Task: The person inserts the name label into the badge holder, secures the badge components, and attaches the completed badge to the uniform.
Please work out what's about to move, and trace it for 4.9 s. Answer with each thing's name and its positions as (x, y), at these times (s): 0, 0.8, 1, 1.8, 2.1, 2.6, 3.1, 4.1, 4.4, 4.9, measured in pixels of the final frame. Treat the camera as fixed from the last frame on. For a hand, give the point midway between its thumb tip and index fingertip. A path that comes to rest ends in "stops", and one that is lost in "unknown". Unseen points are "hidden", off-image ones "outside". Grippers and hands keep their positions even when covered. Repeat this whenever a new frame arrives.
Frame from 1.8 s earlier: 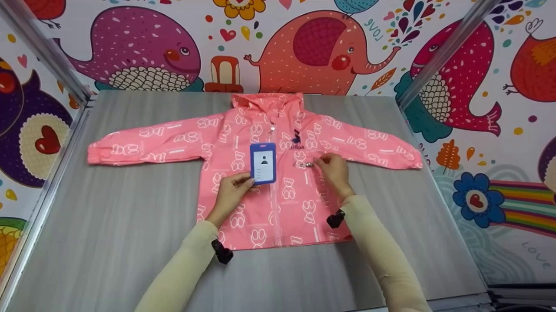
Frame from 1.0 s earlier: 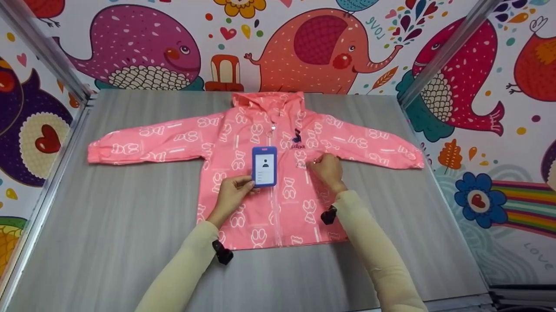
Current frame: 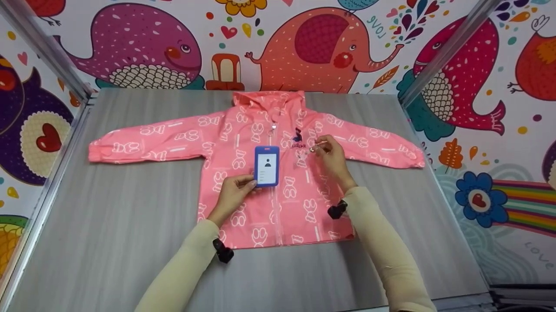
blue badge holder with name card: (267, 166) (273, 167) (273, 166) (274, 168) (273, 167) (272, 166) (271, 171) (271, 174) stops
metal badge clip with clear strap: (314, 148) (293, 136) (290, 134) (281, 137) (280, 136) (277, 139) (275, 147) (274, 151) stops
left hand: (256, 183) (262, 183) (262, 183) (261, 184) (260, 184) (260, 178) (271, 165) stops
right hand: (315, 148) (293, 133) (289, 133) (280, 136) (279, 135) (275, 138) (273, 147) stops

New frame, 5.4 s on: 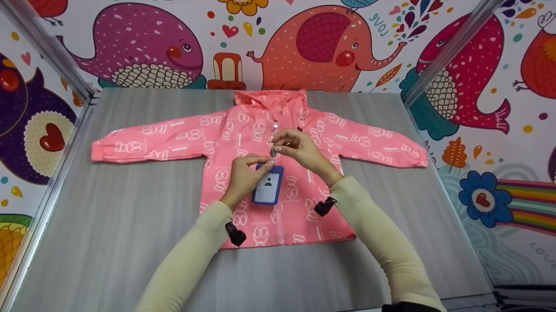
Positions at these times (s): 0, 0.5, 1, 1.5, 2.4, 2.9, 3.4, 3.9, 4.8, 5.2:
blue badge holder with name card: (268, 185) (274, 183) (287, 180) (297, 176) (305, 169) (304, 171) stops
metal badge clip with clear strap: (274, 152) (277, 150) (288, 147) (299, 144) (309, 143) (307, 144) stops
left hand: (274, 164) (278, 162) (290, 158) (300, 156) (305, 147) (300, 144) stops
right hand: (274, 149) (275, 148) (288, 144) (297, 141) (307, 138) (305, 140) (301, 143) stops

